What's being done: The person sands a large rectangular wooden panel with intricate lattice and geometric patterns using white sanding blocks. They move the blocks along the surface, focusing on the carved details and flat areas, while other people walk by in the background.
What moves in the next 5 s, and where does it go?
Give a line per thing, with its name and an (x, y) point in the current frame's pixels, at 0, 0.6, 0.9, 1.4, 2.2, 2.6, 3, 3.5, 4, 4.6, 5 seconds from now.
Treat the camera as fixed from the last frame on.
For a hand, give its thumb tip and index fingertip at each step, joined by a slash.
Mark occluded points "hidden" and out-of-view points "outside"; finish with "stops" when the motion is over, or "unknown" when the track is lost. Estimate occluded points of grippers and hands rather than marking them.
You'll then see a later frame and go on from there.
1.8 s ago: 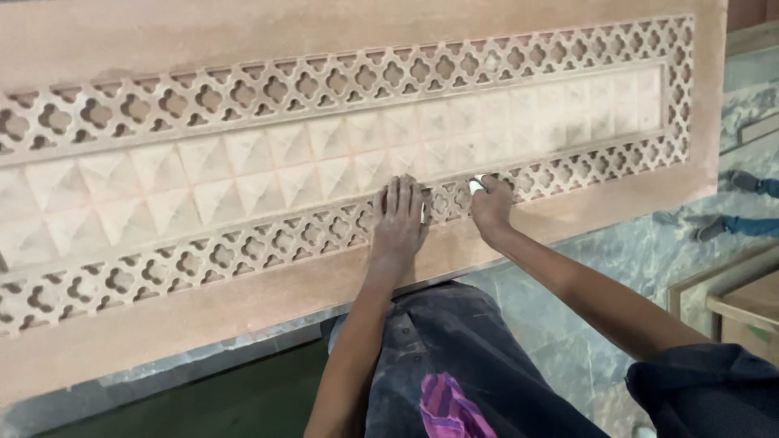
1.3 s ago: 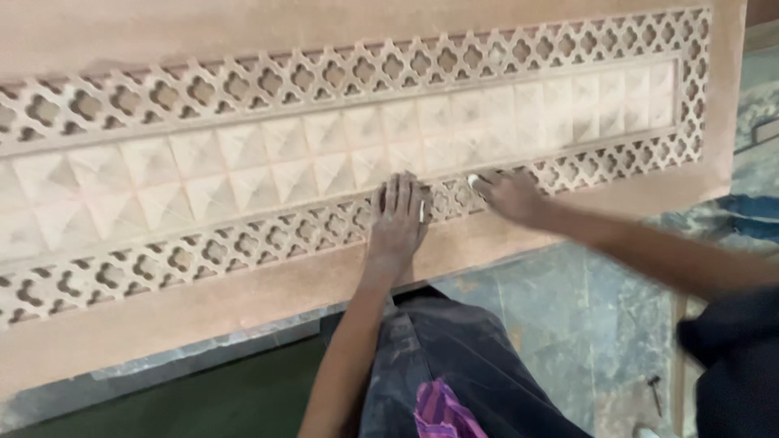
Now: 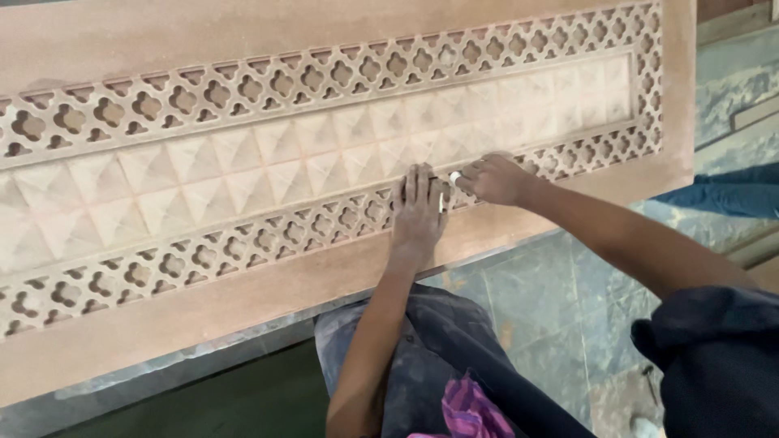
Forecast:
small dark folded sandpaper piece: hidden (472, 178) (478, 173) (488, 164) (490, 174) (463, 170) (465, 173) (460, 181) (454, 174) (464, 162) (492, 162)
left hand: (444, 212)/(437, 181) (449, 210)/(444, 181) (444, 209)/(439, 180) (454, 205)/(446, 178) (483, 177)/(481, 171) (447, 166)/(452, 173) (451, 168)/(464, 158) (452, 163)/(459, 160) (448, 162)/(454, 160) (457, 149)/(466, 145) (508, 165)/(511, 153)
right hand: (474, 193)/(461, 185) (485, 206)/(473, 192) (468, 186)/(463, 186) (495, 175)/(492, 178) (500, 180)/(493, 168) (485, 186)/(481, 166) (482, 186)/(482, 164) (480, 188)/(480, 168) (488, 182)/(489, 176) (515, 167)/(503, 156) (518, 171)/(507, 158)

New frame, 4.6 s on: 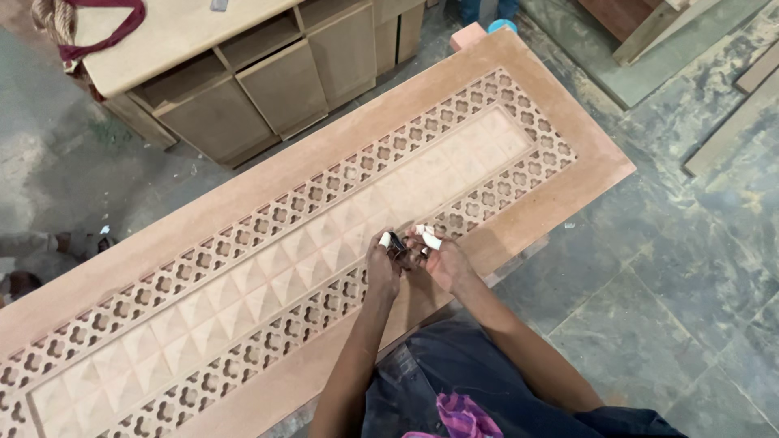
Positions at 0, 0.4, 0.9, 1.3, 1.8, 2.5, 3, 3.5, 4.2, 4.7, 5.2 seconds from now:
small dark folded sandpaper piece: (397, 246) (402, 241) (403, 242) (410, 247) (392, 244) (374, 235) (390, 214) (387, 225) (386, 237) (389, 242) (397, 245)
left hand: (386, 239)/(392, 233) (411, 239)/(407, 230) (405, 241)/(407, 232) (407, 241)/(406, 235) (367, 229)/(389, 221) (362, 222)/(363, 215) (246, 221)/(234, 206) (141, 268)/(143, 243) (172, 270)/(172, 249) (161, 354)/(161, 323) (131, 414)/(130, 369)
right hand: (430, 234)/(416, 231) (433, 237)/(420, 230) (428, 244)/(414, 236) (430, 246)/(420, 237) (419, 251)/(412, 237) (374, 233)/(368, 221) (386, 209)/(384, 201) (397, 217)/(386, 221) (383, 242)/(378, 228) (381, 247)/(380, 239) (391, 247)/(386, 236)

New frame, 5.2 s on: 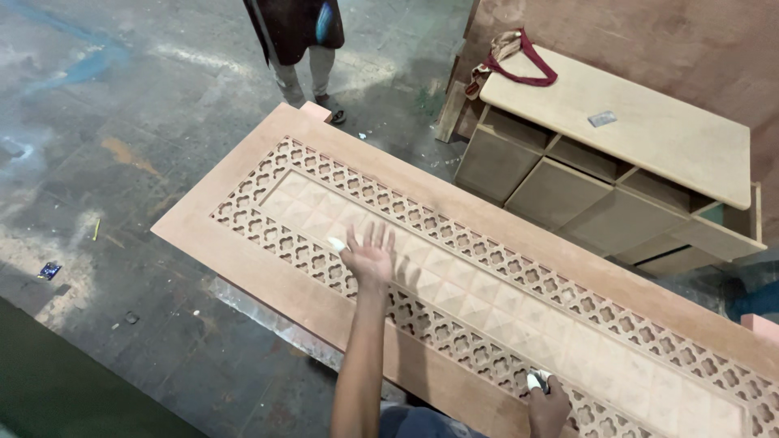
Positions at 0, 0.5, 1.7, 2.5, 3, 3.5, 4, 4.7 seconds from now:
small dark folded sandpaper piece: (540, 380) hidden hidden (495, 354) (471, 362) hidden hidden (544, 370)
small blue and yellow tube: (324, 22) (523, 413) outside outside outside outside outside hidden
left hand: (333, 243)/(351, 225) (492, 391)/(506, 412) outside outside outside outside outside (538, 297)/(545, 283)
right hand: (536, 375)/(540, 364) (511, 392)/(499, 388) (414, 431)/(408, 401) (497, 367)/(494, 354) (467, 371)/(466, 363) (412, 409)/(406, 399) (474, 377)/(475, 366) (538, 383)/(545, 372)

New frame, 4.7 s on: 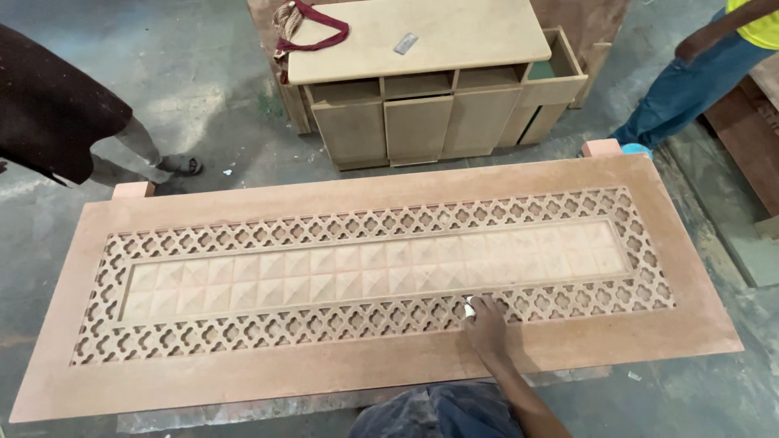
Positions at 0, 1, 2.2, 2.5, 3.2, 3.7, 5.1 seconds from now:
small dark folded sandpaper piece: (469, 302) (522, 317) (501, 298) (504, 298) (497, 310) hidden hidden
left hand: (370, 306)/(372, 287) (453, 334)/(443, 318) (451, 331)/(443, 305) (455, 330)/(446, 304) (467, 311)/(454, 289) (475, 312)/(461, 287) (473, 322)/(462, 295)
right hand: (471, 315)/(471, 303) (520, 320)/(518, 314) (507, 307)/(502, 293) (510, 307)/(500, 293) (501, 314)/(502, 310) (508, 326)/(507, 318) (515, 336)/(504, 320)

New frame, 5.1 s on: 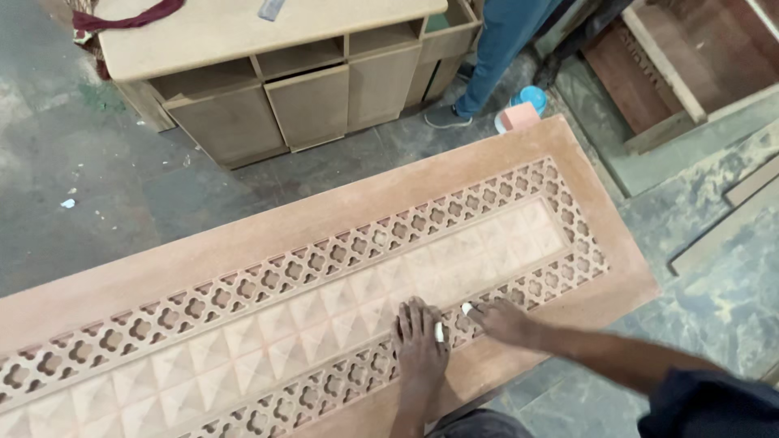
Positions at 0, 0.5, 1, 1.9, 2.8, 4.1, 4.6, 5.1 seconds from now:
small dark folded sandpaper piece: hidden hidden (471, 313) (477, 311) (489, 304) (490, 306) (497, 289) (481, 288)
left hand: (443, 330)/(425, 304) (445, 327)/(428, 302) (448, 316)/(442, 297) (471, 308)/(473, 307) (481, 302)/(485, 300) (481, 304)/(486, 304) (449, 299)/(424, 292) (451, 285)/(422, 276)
right hand: (478, 322)/(465, 308) (464, 306)/(466, 303) (487, 316)/(471, 317) (487, 308)/(476, 307) (495, 299)/(488, 301) (497, 305)/(491, 302) (502, 296)/(497, 291) (490, 297)/(482, 288)

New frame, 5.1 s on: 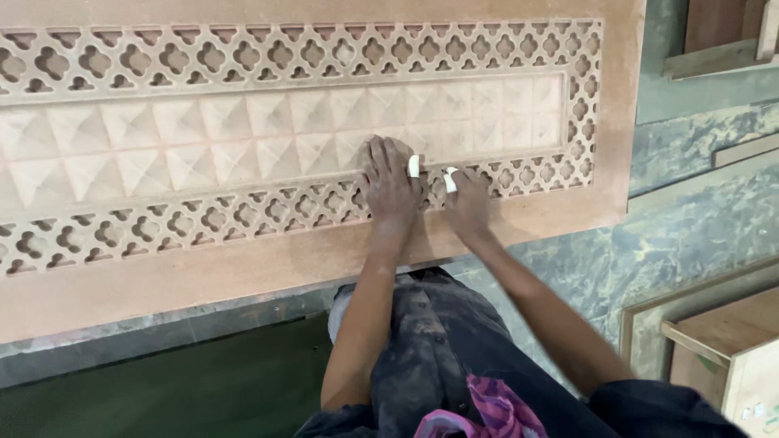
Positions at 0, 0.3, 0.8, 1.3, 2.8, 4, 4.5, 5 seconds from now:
small dark folded sandpaper piece: (448, 175) (461, 172) (482, 166) (503, 161) hidden (518, 157) (505, 158) (503, 159)
right hand: (454, 188)/(449, 176) (462, 184)/(453, 171) (461, 188)/(453, 171) (509, 174)/(501, 171) (502, 180)/(482, 176) (527, 170)/(515, 166) (507, 172)/(505, 164) (508, 173)/(508, 168)

